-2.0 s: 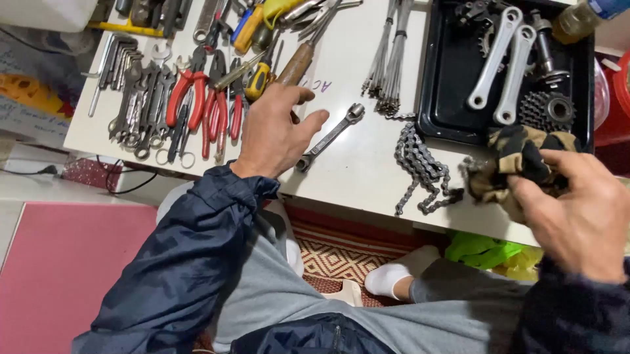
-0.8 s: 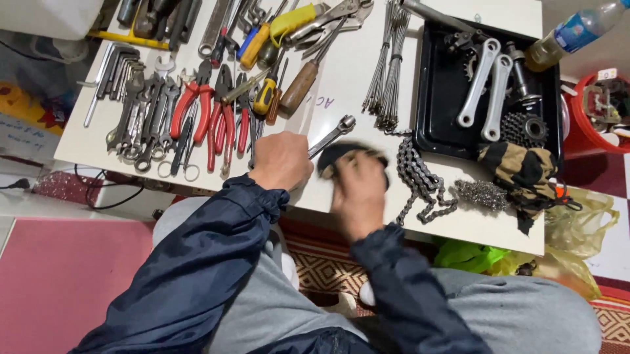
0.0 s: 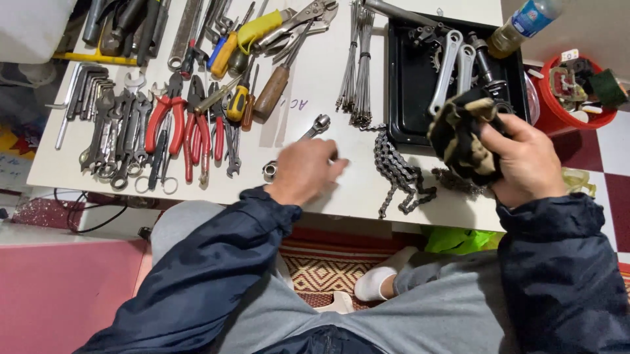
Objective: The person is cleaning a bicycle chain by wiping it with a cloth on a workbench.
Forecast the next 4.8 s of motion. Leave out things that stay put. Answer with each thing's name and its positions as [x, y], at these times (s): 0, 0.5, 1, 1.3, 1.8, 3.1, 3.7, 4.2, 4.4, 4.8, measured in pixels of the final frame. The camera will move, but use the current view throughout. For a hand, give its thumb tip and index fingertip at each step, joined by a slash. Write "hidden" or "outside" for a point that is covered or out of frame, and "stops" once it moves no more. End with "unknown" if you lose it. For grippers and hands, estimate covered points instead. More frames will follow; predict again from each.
metal bicycle chain: [400, 173] [400, 173] [402, 176] [399, 175] [392, 177] [398, 184] [386, 180] [366, 180] [361, 181] [360, 181]
tan and black patterned cloth: [467, 138] [478, 165] [482, 175] [482, 179] [476, 181] [454, 184] [466, 188] stops
left hand: [349, 159]/[334, 163] [402, 163]/[370, 162] [383, 159]/[371, 159] [380, 159]/[367, 152] [370, 162]/[359, 148] [397, 170]/[402, 161] [371, 170]/[376, 165] [344, 182]/[337, 170] [335, 177]/[327, 169] [340, 162]/[330, 152]
right hand: [477, 120]/[475, 113] [492, 151]/[486, 140] [493, 161]/[486, 151] [492, 167]/[487, 157] [486, 168]/[480, 162] [441, 201]/[460, 177] [407, 207]/[412, 187] [407, 206]/[414, 200] [409, 204]/[416, 201] [411, 202]/[420, 193]

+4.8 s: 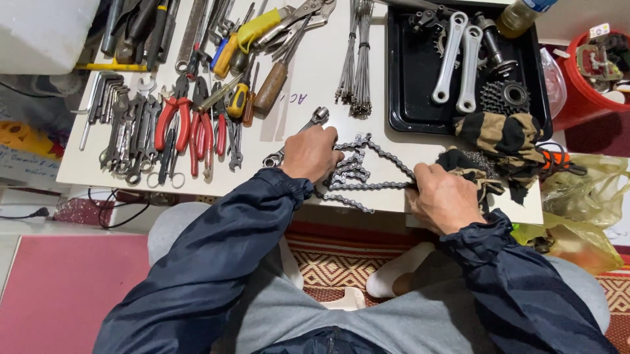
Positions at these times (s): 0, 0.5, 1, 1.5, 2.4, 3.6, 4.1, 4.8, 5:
metal bicycle chain: [360, 173] [353, 173] [343, 175] [344, 172] [342, 175] [344, 174] [345, 165] [344, 159] [348, 159]
silver double-ended socket wrench: [302, 133] [302, 133] [302, 133] [302, 133] [292, 120] [287, 111] stops
left hand: [340, 155]/[330, 145] [318, 137]/[313, 127] [277, 148]/[272, 144] [311, 173]/[295, 160] [281, 137]/[272, 137] [303, 178]/[285, 161] [296, 160]/[288, 165] [303, 151]/[294, 158] [325, 166]/[307, 169]
right hand: [413, 192]/[423, 183] [402, 190]/[405, 183] [396, 174]/[399, 160] [407, 156]/[407, 147] [389, 165]/[395, 161] [353, 185]/[358, 180] [388, 171]/[390, 170] stops

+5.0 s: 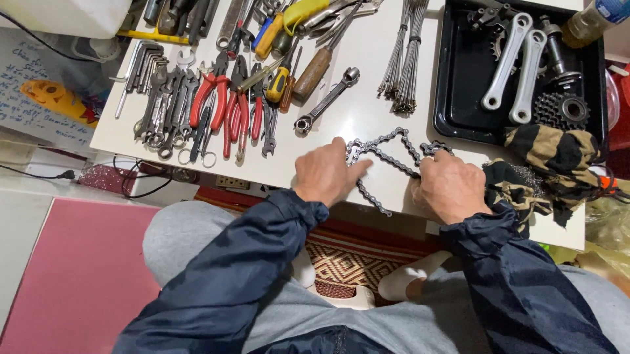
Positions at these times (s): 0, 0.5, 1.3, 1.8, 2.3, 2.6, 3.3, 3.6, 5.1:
metal bicycle chain: [386, 157] [370, 151] [372, 152] [371, 149] [371, 151] [373, 152] stops
left hand: [364, 162]/[342, 163] [353, 156]/[336, 152] [346, 182]/[338, 165] [337, 171]/[325, 168] [337, 163]/[330, 166] [337, 159]/[324, 170] [335, 188]/[323, 178] [339, 177]/[324, 172] [345, 194]/[330, 174]
right hand: [428, 175]/[429, 175] [384, 158]/[393, 138] [402, 156]/[398, 132] [403, 153]/[407, 141] [403, 151]/[407, 148] [411, 151]/[415, 150] [415, 150]/[410, 142] [416, 147]/[407, 138] [381, 161]/[385, 160]

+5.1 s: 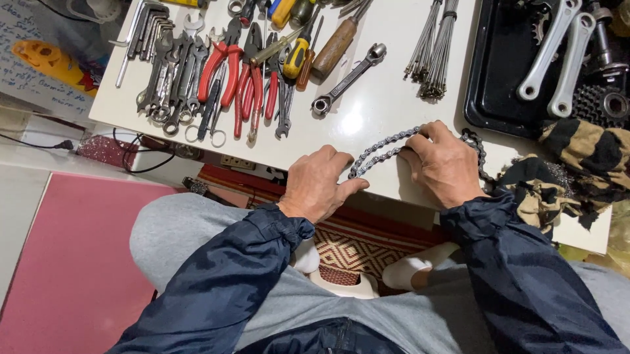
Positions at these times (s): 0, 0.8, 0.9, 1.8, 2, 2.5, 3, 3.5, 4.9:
metal bicycle chain: [396, 145] [398, 144] [399, 143] [397, 140] [391, 145] [395, 142] [447, 155] [446, 153] [364, 171]
tan and black patterned cloth: [535, 194] [535, 194] [535, 194] [535, 194] [535, 194] [535, 194] [538, 199] [596, 209] [414, 139]
left hand: [365, 184]/[349, 162] [362, 183]/[352, 174] [365, 184]/[353, 173] [367, 177]/[351, 163] [361, 169]/[350, 167] [366, 179]/[351, 160] [366, 181]/[353, 172] [370, 188]/[350, 165] [357, 180]/[351, 176]
right hand: [404, 150]/[409, 149] [408, 150]/[408, 145] [411, 149]/[409, 144] [400, 149]/[399, 143] [400, 149]/[402, 139] [404, 149]/[406, 140] [518, 220]/[555, 182] [621, 214]/outside [425, 146]/[431, 140]

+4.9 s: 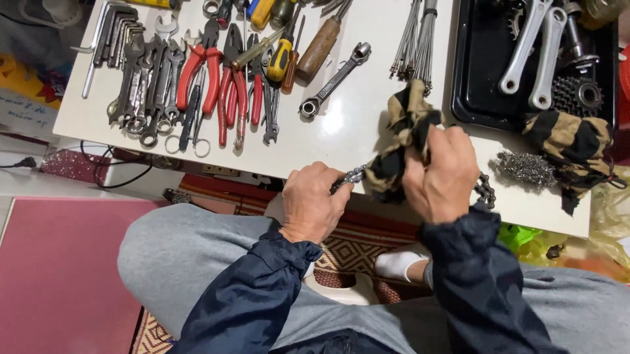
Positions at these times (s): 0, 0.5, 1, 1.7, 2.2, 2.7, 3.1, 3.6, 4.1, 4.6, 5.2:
metal bicycle chain: [356, 175] [364, 170] [445, 154] [458, 159] [450, 157] [447, 155] [378, 153] [460, 161] [457, 163] [430, 143] [451, 157]
tan and black patterned cloth: [404, 140] [402, 147] [378, 158] [390, 157] [367, 181] [373, 180] [399, 161] [381, 165] [381, 163] [375, 151] [399, 138]
left hand: [350, 185]/[343, 180] [351, 182]/[345, 181] [350, 181]/[343, 180] [350, 184]/[344, 181] [355, 179]/[354, 170] [358, 179]/[359, 162] [361, 178]/[356, 164] [355, 173]/[357, 167] [358, 170]/[353, 173] [359, 165]/[358, 158] [372, 164]/[372, 164]
right hand: [416, 147]/[421, 141] [416, 146]/[431, 148] [392, 166]/[396, 163] [401, 155]/[408, 145] [380, 174]/[380, 164] [385, 179]/[387, 157] [419, 153]/[430, 149] [395, 145]/[401, 141] [396, 139]/[401, 141] [389, 157]/[384, 141] [407, 120]/[419, 128]

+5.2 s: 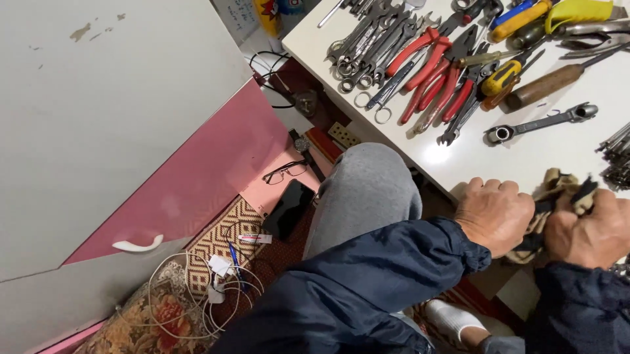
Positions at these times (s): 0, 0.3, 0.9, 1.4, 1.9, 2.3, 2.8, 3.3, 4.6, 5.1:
metal bicycle chain: outside outside [618, 257] outside outside [625, 255] [626, 255] outside outside outside
tan and black patterned cloth: [553, 206] [556, 210] [519, 220] [529, 226] [549, 222] [513, 215] [511, 222] [533, 223] [520, 219] [583, 238]
left hand: [515, 214]/[514, 213] [519, 219]/[516, 216] [498, 205]/[501, 207] [498, 206]/[498, 205] [502, 216]/[506, 203] [492, 212]/[494, 208] [488, 209]/[496, 207] [494, 222]/[497, 200] [484, 224]/[489, 205] [527, 216]/[523, 191]
right hand: [577, 195]/[586, 210] [569, 210]/[580, 218] [530, 217]/[530, 206] [546, 211]/[556, 211] [565, 210]/[583, 210] [521, 206]/[532, 202] [516, 223]/[519, 211] [550, 217]/[555, 211] [522, 213]/[535, 208] [607, 230]/[619, 223]

